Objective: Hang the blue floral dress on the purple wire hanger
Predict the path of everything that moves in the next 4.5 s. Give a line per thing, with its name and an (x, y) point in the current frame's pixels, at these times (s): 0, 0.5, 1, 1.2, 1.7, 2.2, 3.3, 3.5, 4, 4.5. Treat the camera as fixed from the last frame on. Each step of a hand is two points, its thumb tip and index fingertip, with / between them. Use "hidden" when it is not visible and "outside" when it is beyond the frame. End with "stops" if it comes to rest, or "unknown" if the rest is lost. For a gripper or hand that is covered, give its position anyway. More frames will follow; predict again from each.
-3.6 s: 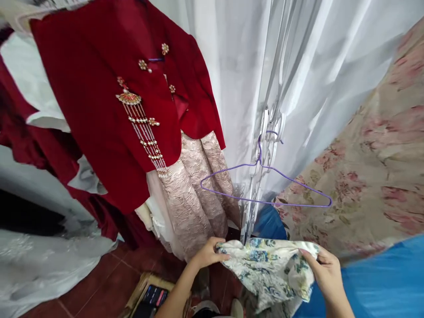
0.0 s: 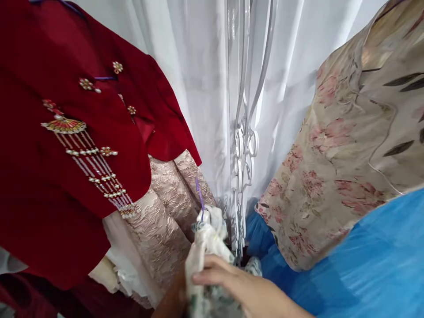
blue floral dress: (209, 261) (236, 233) (237, 237) (236, 235) (241, 227) (241, 227) (249, 242) (245, 242) (231, 231) (256, 242)
right hand: outside/(189, 276) outside/(218, 295) (252, 260)/(245, 255) (243, 234)/(241, 232) (241, 224)/(242, 228) (238, 231)/(239, 238) (250, 211)/(249, 220) (250, 211)/(251, 220) (237, 252)/(242, 262) (240, 255)/(244, 266)

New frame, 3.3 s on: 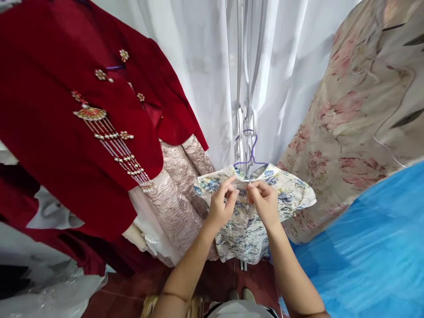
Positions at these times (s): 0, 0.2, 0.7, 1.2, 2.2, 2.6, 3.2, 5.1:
blue floral dress: (248, 210) (244, 210) (234, 204) (257, 215) (232, 263) (245, 283) (240, 251) (203, 277)
left hand: (237, 193)/(238, 180) (245, 179)/(249, 182) (190, 157)/(192, 162) (200, 193)/(203, 190) (232, 239)/(239, 225) (242, 277)/(238, 275) (212, 258)/(217, 242) unknown
right hand: (250, 185)/(249, 193) (249, 185)/(251, 193) (240, 222)/(243, 230) (243, 226)/(246, 233) (233, 247)/(234, 249) (257, 257)/(247, 255) (265, 183)/(259, 187) outside/(182, 313)

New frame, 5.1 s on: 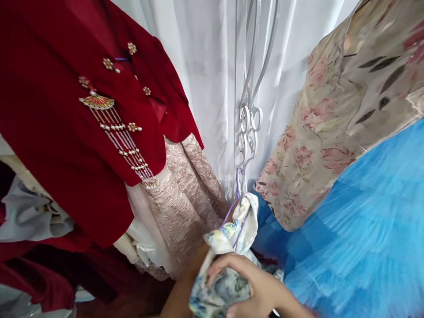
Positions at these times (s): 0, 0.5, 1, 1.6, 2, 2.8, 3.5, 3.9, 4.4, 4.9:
blue floral dress: (227, 256) (231, 212) (238, 209) (232, 208) (239, 212) (248, 210) (247, 206) (247, 199) (243, 201) (244, 204)
right hand: outside/(211, 292) (245, 275)/(237, 263) (243, 260)/(238, 260) (236, 220)/(239, 226) (238, 230)/(244, 240) (248, 175)/(247, 185) (250, 171)/(250, 177) (251, 173)/(253, 182) (247, 183)/(250, 191) (248, 182)/(252, 190)

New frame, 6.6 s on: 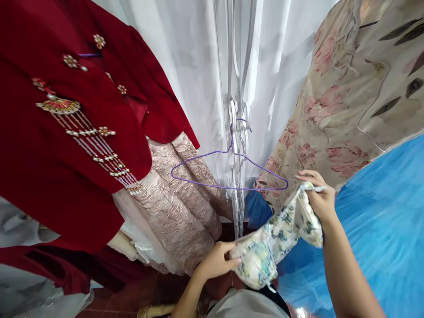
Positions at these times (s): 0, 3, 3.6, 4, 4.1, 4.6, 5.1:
blue floral dress: (277, 240) (228, 217) (228, 218) (232, 215) (232, 217) (235, 213) (238, 227)
right hand: (298, 185)/(291, 181) (238, 229)/(240, 225) (233, 229)/(238, 240) (227, 240)/(230, 251) (228, 233)/(232, 245) (234, 171)/(235, 177) (244, 176)/(244, 184)

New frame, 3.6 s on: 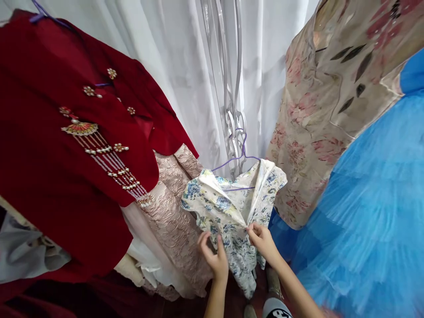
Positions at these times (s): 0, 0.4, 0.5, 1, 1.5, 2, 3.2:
blue floral dress: (237, 216) (241, 212) (241, 214) (244, 207) (251, 217) (253, 202) (291, 262)
left hand: (221, 237)/(213, 232) (243, 236)/(245, 241) (242, 237)/(245, 244) (257, 248)/(259, 258) (237, 198)/(238, 185) (229, 156)/(231, 160) (278, 258)/(271, 258)
right hand: (244, 226)/(250, 236) (240, 235)/(244, 246) (241, 227)/(245, 240) (239, 168)/(240, 174) (249, 170)/(249, 178) (244, 186)/(247, 194) (303, 218)/(299, 217)

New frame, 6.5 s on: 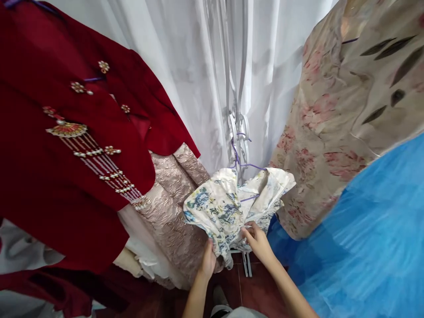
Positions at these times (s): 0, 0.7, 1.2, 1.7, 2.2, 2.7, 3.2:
blue floral dress: (233, 212) (236, 211) (242, 215) (254, 229) (264, 244) (241, 219) (255, 237)
left hand: (215, 237)/(217, 234) (225, 248)/(215, 238) (249, 248)/(249, 241) (259, 261)/(261, 266) (240, 189)/(243, 182) (187, 169)/(189, 172) (221, 216)/(223, 214)
right hand: (243, 229)/(244, 229) (239, 212)/(239, 215) (250, 247)/(252, 253) (246, 186)/(247, 193) (248, 182)/(251, 189) (242, 217)/(247, 224) (238, 249)/(235, 231)

